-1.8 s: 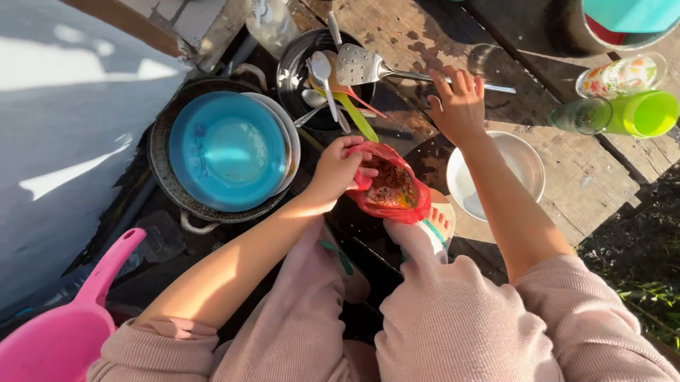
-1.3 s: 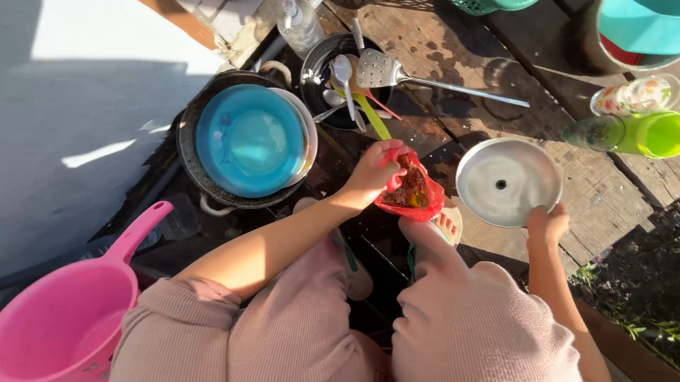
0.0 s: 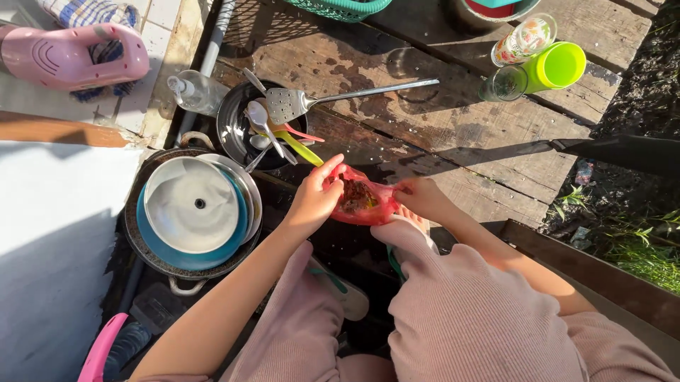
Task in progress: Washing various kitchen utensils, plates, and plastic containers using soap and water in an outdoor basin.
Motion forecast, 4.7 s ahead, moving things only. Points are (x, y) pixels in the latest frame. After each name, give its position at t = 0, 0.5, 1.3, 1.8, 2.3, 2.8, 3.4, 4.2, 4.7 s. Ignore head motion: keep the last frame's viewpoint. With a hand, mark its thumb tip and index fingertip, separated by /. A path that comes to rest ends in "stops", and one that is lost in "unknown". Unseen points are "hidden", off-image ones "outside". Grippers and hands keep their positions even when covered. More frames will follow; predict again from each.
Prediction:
red plastic bag of food scraps: (361, 198) (421, 150) (492, 181) stops
small metal pot: (489, 13) (489, 13) (489, 13) outside (452, 37) (380, 141) (355, 145) stops
teal plastic container: (494, 3) (494, 3) (494, 3) (494, 3) (457, 34) (381, 141) (364, 141) (187, 214) (187, 214)
red plastic lid: (489, 12) (489, 12) (489, 12) (489, 12) (436, 70) (381, 175) (346, 166) (384, 125) (386, 136)
green mesh scrubber: (236, 301) (236, 301) (236, 301) (236, 301) (236, 301) (240, 292) (241, 259) (269, 213) (272, 221)
left hand: (339, 182)/(338, 156) (419, 194)/(407, 123) (302, 178)/(309, 150) (237, 208)/(238, 182) (281, 289)/(277, 283) (290, 265)/(284, 259) (280, 241)/(281, 234) (294, 224)/(296, 219) (296, 230)/(297, 225)
right hand: (394, 199)/(395, 196) (428, 153)/(422, 153) (557, 101)/(563, 93) (512, 6)/(500, 8) (488, 75)/(478, 63) (415, 154)/(404, 139) (381, 170)/(368, 115) (318, 137)/(323, 123) (388, 129)/(397, 113)

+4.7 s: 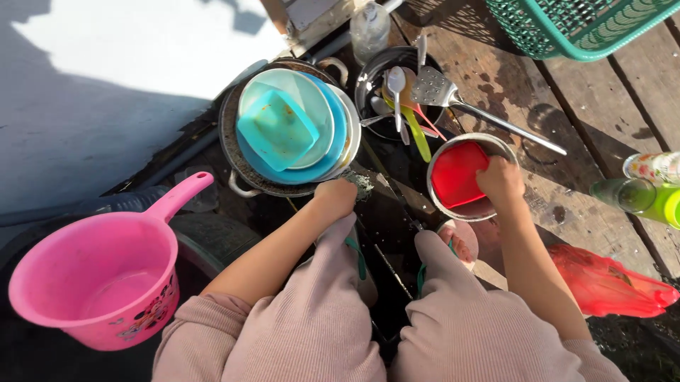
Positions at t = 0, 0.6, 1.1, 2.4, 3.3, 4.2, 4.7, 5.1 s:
red plastic lid: (459, 174) (312, 91) (290, 78) stops
green mesh scrubber: (359, 185) (353, 176) (358, 174) (343, 180) (344, 184) (391, 142) (368, 130) (356, 145)
bunch of two glasses and a green cup: (648, 188) (648, 188) (648, 188) (563, 106) (458, 61) (457, 36) stops
left hand: (344, 203)/(346, 200) (355, 205)/(357, 202) (343, 180)/(343, 178) (333, 193)/(337, 190) (328, 201)/(329, 197) (359, 157)/(369, 148) (306, 181)/(300, 149) (93, 375)/(66, 360)
right hand: (477, 171)/(491, 162) (339, 97)/(335, 75) (483, 89)/(485, 71) (556, 121)/(559, 117) (450, 72)/(450, 57) (447, 172)/(452, 126) (375, 149)/(359, 131) (199, 201)/(168, 157)

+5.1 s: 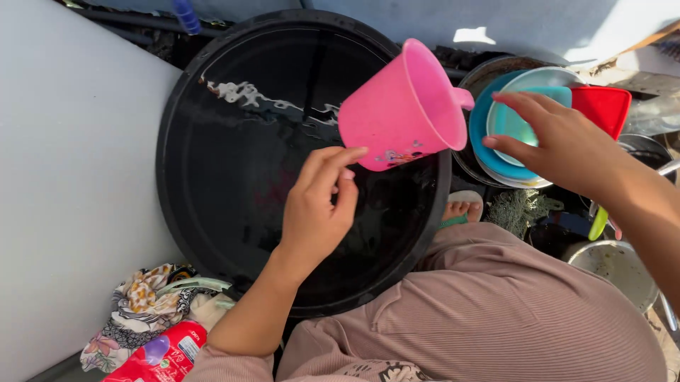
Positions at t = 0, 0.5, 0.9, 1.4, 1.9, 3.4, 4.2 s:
small metal pot: (611, 274) (611, 274) (611, 274) (611, 274) (611, 274) (611, 274) (610, 298)
pink plastic water dipper: (404, 109) (403, 127) (366, 123) (357, 153) (384, 147) outside outside
left hand: (354, 176)/(369, 151) (265, 197)/(264, 174) (274, 200)/(272, 176) (280, 207)/(281, 185) (333, 213)/(337, 193) (554, 246)/(549, 242) (533, 262)/(537, 242)
right hand: (490, 145)/(502, 97) (447, 111)/(470, 117) (412, 162)/(416, 154) (400, 195)/(405, 191) (391, 207)/(393, 197) outside outside

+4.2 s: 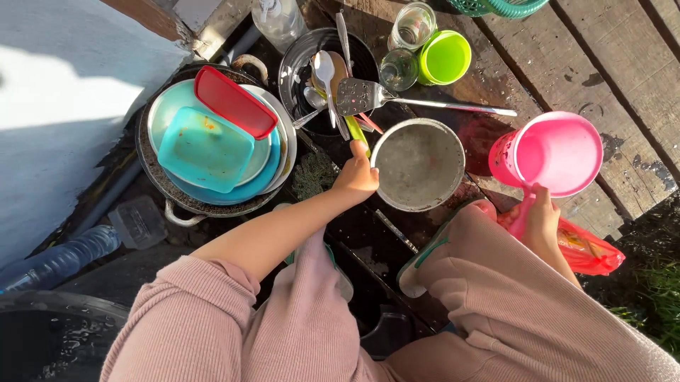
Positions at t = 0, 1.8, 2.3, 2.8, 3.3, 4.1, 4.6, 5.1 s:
small metal pot: (418, 164) (434, 168) (437, 164) (434, 170) (459, 185) outside outside (482, 143)
green mesh scrubber: (314, 173) (314, 173) (314, 173) (314, 173) (314, 173) (314, 173) (314, 173) (335, 161)
pink plastic water dipper: (550, 155) (578, 173) stops
left hand: (376, 167)/(361, 148) (401, 177)/(392, 144) (406, 165)/(392, 145) (405, 158)/(393, 143) (416, 194)/(414, 169) outside (452, 111)/(452, 103) (345, 190)/(348, 175)
right hand: (539, 181)/(527, 194) (458, 126)/(428, 127) (409, 157)/(410, 149) (414, 217)/(416, 202) (481, 235)/(473, 229) outside outside (501, 195)/(493, 182)

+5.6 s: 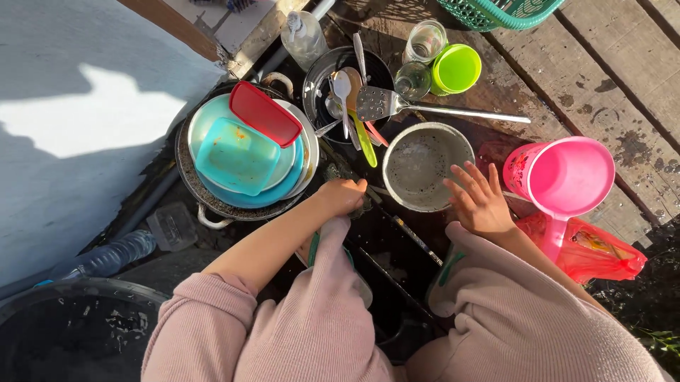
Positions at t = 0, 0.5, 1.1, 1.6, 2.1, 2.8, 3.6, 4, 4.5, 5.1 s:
small metal pot: (428, 167) (428, 167) (428, 167) (428, 167) (428, 167) (430, 172) (428, 179) (430, 177) (436, 176) (437, 193)
green mesh scrubber: (351, 189) (431, 189) (423, 172) stops
clear soap pump bottle: (304, 40) (304, 40) (307, 34) (402, 18) (535, 156) (491, 164) (481, 161) stops
left hand: (358, 193)/(356, 185) (433, 170)/(436, 166) (303, 45)/(299, 17) (411, 26)/outside (544, 157)/(574, 121) (403, 143)/(415, 118) (394, 156)/(412, 131) (403, 169)/(414, 132) (404, 169)/(414, 128) (407, 166)/(422, 147)
right hand: (453, 200)/(447, 181) (496, 184)/(489, 175) (479, 152)/(474, 146) (516, 140)/(524, 103) (507, 163)/(553, 120) (492, 148)/(491, 143) (503, 131)/(491, 146) (510, 135)/(488, 144) (516, 136)/(493, 142) (502, 137)/(490, 148)

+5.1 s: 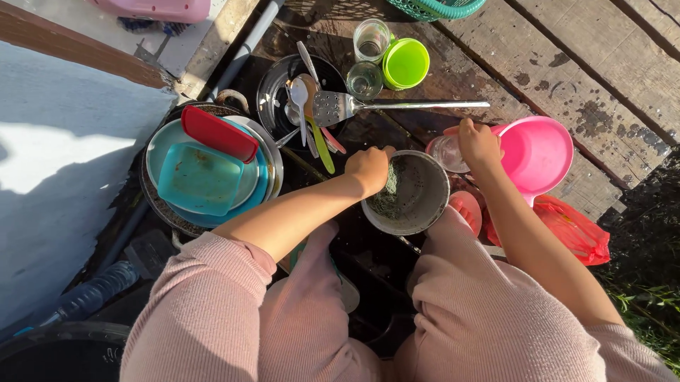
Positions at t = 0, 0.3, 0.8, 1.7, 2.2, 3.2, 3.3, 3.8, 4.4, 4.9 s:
small metal pot: (406, 192) (400, 194) (394, 200) (388, 206) (390, 206) (388, 211) (389, 209) (392, 208) (389, 210) (385, 210)
clear soap pump bottle: (449, 152) (443, 162) (443, 170) (436, 194) (438, 192) hidden hidden hidden hidden hidden
left hand: (373, 168)/(387, 147) (371, 167)/(383, 155) (371, 166)/(382, 158) (376, 169)/(383, 165) (376, 166)/(382, 161) (367, 174)/(372, 171) (367, 174)/(373, 168) (364, 181)/(375, 166) stops
right hand: (463, 127)/(454, 139) (452, 135)/(458, 147) (455, 146)/(458, 149) (430, 159)/(438, 164) (434, 151)/(443, 155) (435, 163)/(444, 170) (437, 166)/(446, 169) (445, 162)/(454, 167) (432, 169)/(444, 171) (431, 166)/(440, 164)

